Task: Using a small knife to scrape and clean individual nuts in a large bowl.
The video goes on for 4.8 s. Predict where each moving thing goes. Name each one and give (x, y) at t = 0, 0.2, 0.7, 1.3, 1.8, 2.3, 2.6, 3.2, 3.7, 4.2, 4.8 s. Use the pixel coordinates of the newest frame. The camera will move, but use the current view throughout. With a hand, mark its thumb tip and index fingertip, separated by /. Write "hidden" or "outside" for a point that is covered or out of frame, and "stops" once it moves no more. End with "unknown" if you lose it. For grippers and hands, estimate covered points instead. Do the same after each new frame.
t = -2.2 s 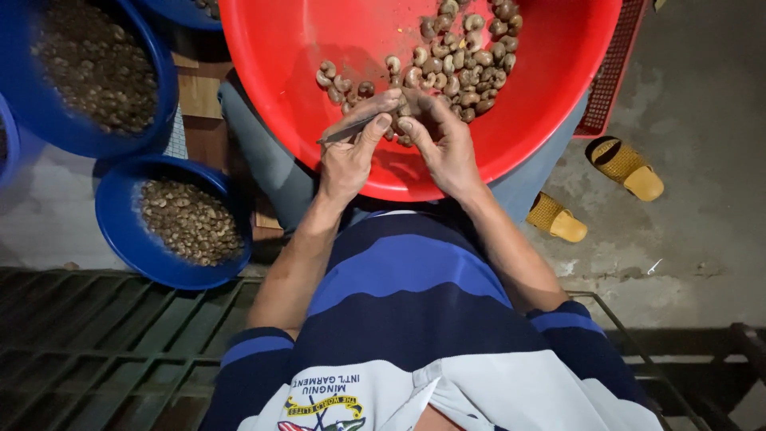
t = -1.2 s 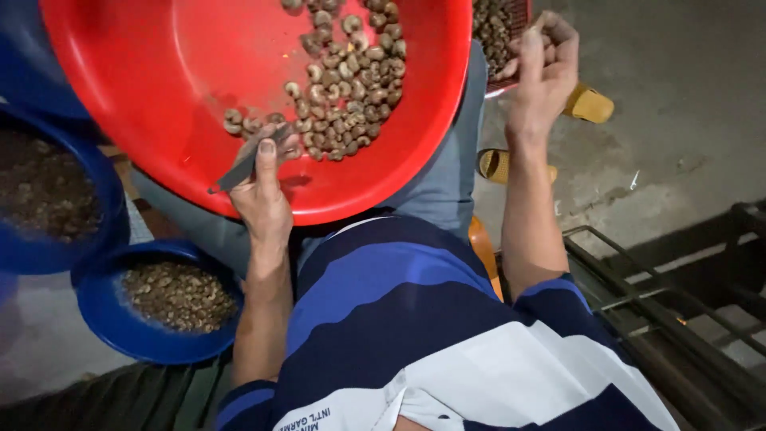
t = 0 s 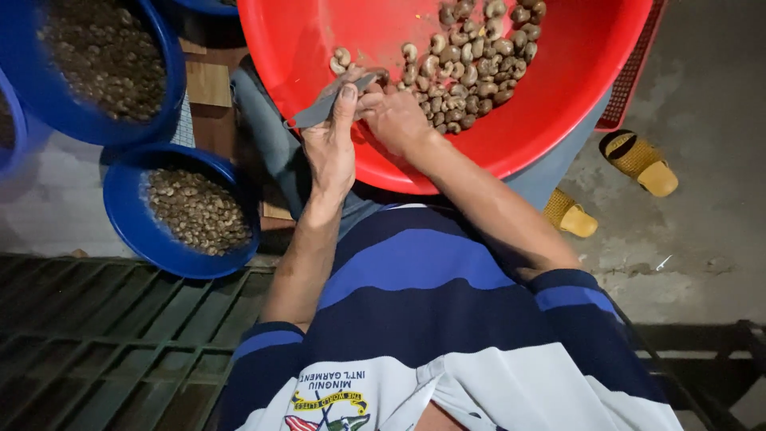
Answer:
small gray knife: (330, 104) (328, 104) (356, 116) (380, 119) (378, 123) (378, 122) (374, 120) (380, 123) (374, 122) (374, 117) (361, 113)
brown cashew nut: hidden hidden (406, 92) (435, 94) (433, 101) (433, 103) (432, 101) (429, 94) (429, 101) (470, 96) hidden
left hand: (349, 95)/(353, 74) (348, 94)/(354, 72) (390, 102)/(398, 83) (418, 111)/(427, 94) (417, 114)/(426, 98) (415, 114)/(424, 99) (411, 110)/(418, 96) (414, 122)/(422, 103) (408, 119)/(416, 101) (405, 109)/(414, 96) (387, 105)/(392, 88)
right hand: (372, 116)/(375, 118) (371, 116)/(377, 115) (411, 102)/(404, 79) (428, 105)/(433, 81) (425, 111)/(431, 81) (423, 114)/(430, 93) (423, 114)/(428, 91) (423, 116)/(431, 74) (423, 123)/(431, 80) (462, 110)/(484, 76) (686, 65)/(718, 42)

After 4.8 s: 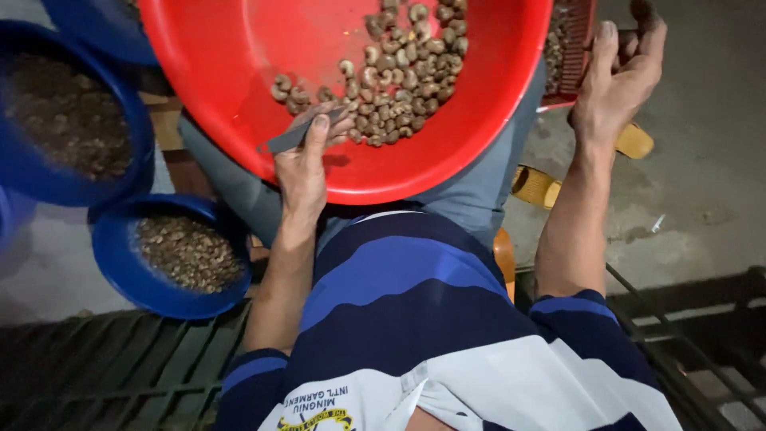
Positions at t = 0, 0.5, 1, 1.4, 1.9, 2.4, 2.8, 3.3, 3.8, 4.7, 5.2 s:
small gray knife: (300, 133) (295, 133) (296, 130) (301, 137) (306, 141) (309, 139) (316, 137) (308, 142) (308, 146) (310, 149) (314, 142)
brown cashew nut: hidden hidden (356, 84) (354, 101) (361, 110) (364, 112) (373, 113) (368, 116) (358, 121) (361, 119) (367, 113)
left hand: (323, 121)/(327, 103) (317, 123)/(323, 105) (319, 120)/(324, 102) (328, 121)/(335, 103) (341, 128)/(347, 112) (329, 121)/(336, 108) (330, 128)/(337, 116) (332, 135)/(339, 122) (339, 134)/(345, 117) (340, 137)/(346, 119) (346, 133)/(353, 116)
right hand: (603, 29)/(626, 1) (371, 80)/(363, 63) (362, 93)/(366, 73) (360, 111)/(358, 98) (359, 126)/(362, 97) (361, 140)/(366, 114) (353, 148)/(365, 119) (359, 131)/(360, 125) (365, 124)/(358, 125) (359, 128)/(360, 123) (373, 126)/(373, 116)

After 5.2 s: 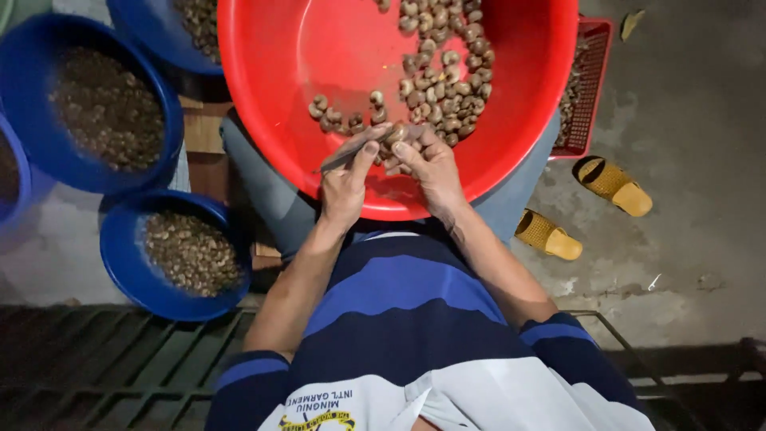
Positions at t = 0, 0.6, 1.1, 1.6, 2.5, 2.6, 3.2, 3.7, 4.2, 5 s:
small gray knife: (348, 152) (344, 156) (350, 163) (352, 165) (353, 164) (353, 162) (343, 153) (339, 156) (327, 149) (316, 147)
brown cashew nut: (395, 134) (397, 139) (402, 147) (402, 147) (398, 150) (398, 150) (519, 104) hidden hidden hidden
left hand: (379, 147)/(386, 133) (374, 144)/(384, 134) (385, 151)/(392, 140) (390, 156)/(397, 145) (383, 159)/(390, 154) (380, 157)/(389, 148) (372, 144)/(378, 135) (363, 149)/(367, 136) (350, 140)/(356, 126) (337, 136)/(345, 122)
right hand: (399, 146)/(400, 137) (396, 150)/(400, 143) (392, 158)/(405, 136) (385, 162)/(402, 141) (395, 161)/(404, 137) (394, 163)/(404, 139) (512, 112)/(528, 98) (595, 114)/(603, 110) (448, 110)/(455, 87) (373, 126)/(377, 109)

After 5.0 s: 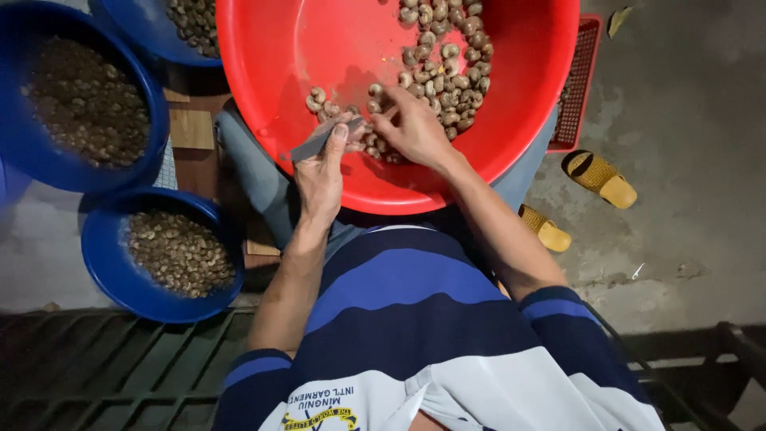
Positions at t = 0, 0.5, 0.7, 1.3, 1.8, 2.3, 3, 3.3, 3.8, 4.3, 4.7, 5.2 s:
small gray knife: (321, 141) (358, 151) (354, 146) (354, 153) (352, 153) (354, 153) (355, 152) (355, 151) (359, 153) (357, 151) (356, 152) (363, 151)
brown cashew nut: hidden (407, 130) (405, 130) (405, 134) (405, 137) (407, 138) (408, 134) (406, 133) (403, 129) (405, 131) (440, 129) hidden
left hand: (343, 130)/(350, 116) (393, 137)/(399, 124) (390, 137)/(397, 126) (390, 142)/(396, 127) (389, 142)/(396, 132) (388, 142)/(396, 133) (391, 140)/(396, 130) (390, 137)/(396, 123) (393, 144)/(398, 129) (392, 144)/(398, 130) (386, 143)/(392, 131) (390, 148)/(393, 133)
right hand: (375, 121)/(380, 104) (401, 140)/(404, 112) (402, 141)/(406, 112) (407, 143)/(409, 118) (402, 147)/(407, 119) (402, 149)/(406, 122) (400, 142)/(412, 125) (405, 141)/(409, 124) (412, 136)/(404, 133) (418, 140)/(406, 138) (441, 139)/(440, 127) (602, 125)/(602, 121)

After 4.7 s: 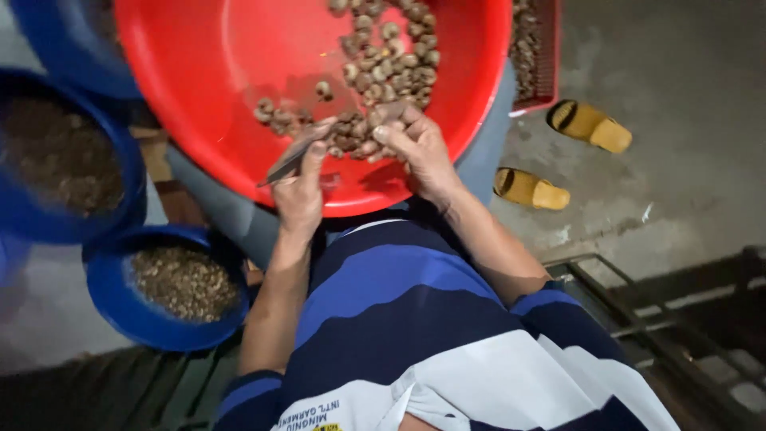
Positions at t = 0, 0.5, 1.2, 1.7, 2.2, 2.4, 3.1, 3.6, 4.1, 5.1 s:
small gray knife: (294, 162) (305, 157) (274, 159) (284, 144) (284, 159) (289, 159) (285, 157) (295, 162) (286, 162) (298, 170)
large red plastic basin: (314, 60) (314, 60) (299, 61) (313, 54) (308, 58) (301, 71) stops
brown cashew nut: hidden hidden hidden hidden hidden hidden (349, 77) (347, 121) (342, 128) (347, 132)
left hand: (322, 146)/(328, 131) (330, 149)/(333, 132) (303, 148)/(304, 130) (306, 140)/(311, 121) (311, 144)/(317, 130) (311, 150)/(317, 135) (314, 144)/(319, 131) (326, 144)/(330, 127) (315, 144)/(324, 128) (329, 149)/(335, 136)
right hand: (380, 129)/(380, 116) (556, 76)/(558, 72) (489, 69)/(500, 44) (476, 92)/(499, 48) (480, 68)/(511, 23) (423, 48)/(424, 16) (351, 91)/(352, 81) (354, 124)/(345, 110) (347, 138)/(339, 114) (356, 133)/(351, 127)

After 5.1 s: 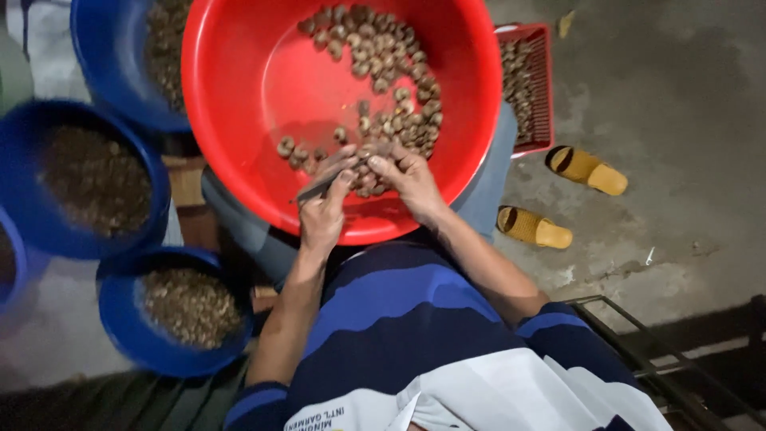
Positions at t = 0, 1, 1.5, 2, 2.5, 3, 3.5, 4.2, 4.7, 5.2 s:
small gray knife: (321, 187) (320, 180) (322, 181) (329, 182) (320, 177) (319, 177) (307, 175) (306, 174) (314, 177) (314, 180)
brown cashew nut: (365, 157) (365, 153) (367, 160) (369, 159) (399, 147) hidden hidden hidden hidden hidden
left hand: (349, 169)/(355, 159) (345, 166)/(352, 156) (350, 169)/(354, 157) (359, 170)/(362, 160) (347, 166)/(350, 154) (338, 168)/(344, 156) (326, 165)/(330, 152) (323, 164)/(328, 151) (336, 162)/(341, 148) (342, 165)/(347, 152)
right hand: (373, 158)/(369, 153) (368, 162)/(364, 142) (363, 170)/(363, 153) (369, 168)/(364, 161) (404, 151)/(400, 156) (538, 111)/(547, 97) (385, 137)/(371, 113) (371, 151)/(372, 134) (365, 143)/(362, 130) (360, 162)/(364, 142)

